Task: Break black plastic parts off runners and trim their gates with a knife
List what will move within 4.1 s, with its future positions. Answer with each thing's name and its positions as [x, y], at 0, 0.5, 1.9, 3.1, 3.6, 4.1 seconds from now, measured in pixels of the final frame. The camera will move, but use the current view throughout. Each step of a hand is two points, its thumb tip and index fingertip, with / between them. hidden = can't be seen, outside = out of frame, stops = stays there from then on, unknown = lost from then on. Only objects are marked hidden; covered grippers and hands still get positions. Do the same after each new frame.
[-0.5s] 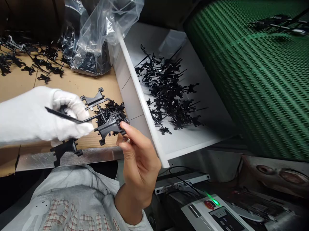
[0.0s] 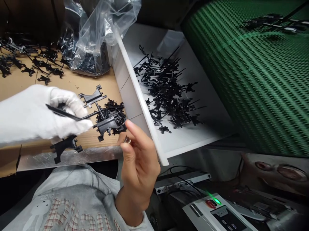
black plastic runner with four molded parts: [81, 119] [83, 118] [87, 113] hidden hidden [84, 103]
slim metal utility knife: [127, 140] [108, 144] [95, 150] [96, 149] [97, 143] [84, 156]
left hand: [78, 124]/[67, 121] [79, 125]/[69, 122] [80, 120]/[76, 116] unknown
right hand: [119, 142]/[127, 120] [102, 147]/[108, 126] [90, 152]/[86, 132] [91, 153]/[84, 131] [95, 147]/[86, 130] [84, 158]/[71, 141]

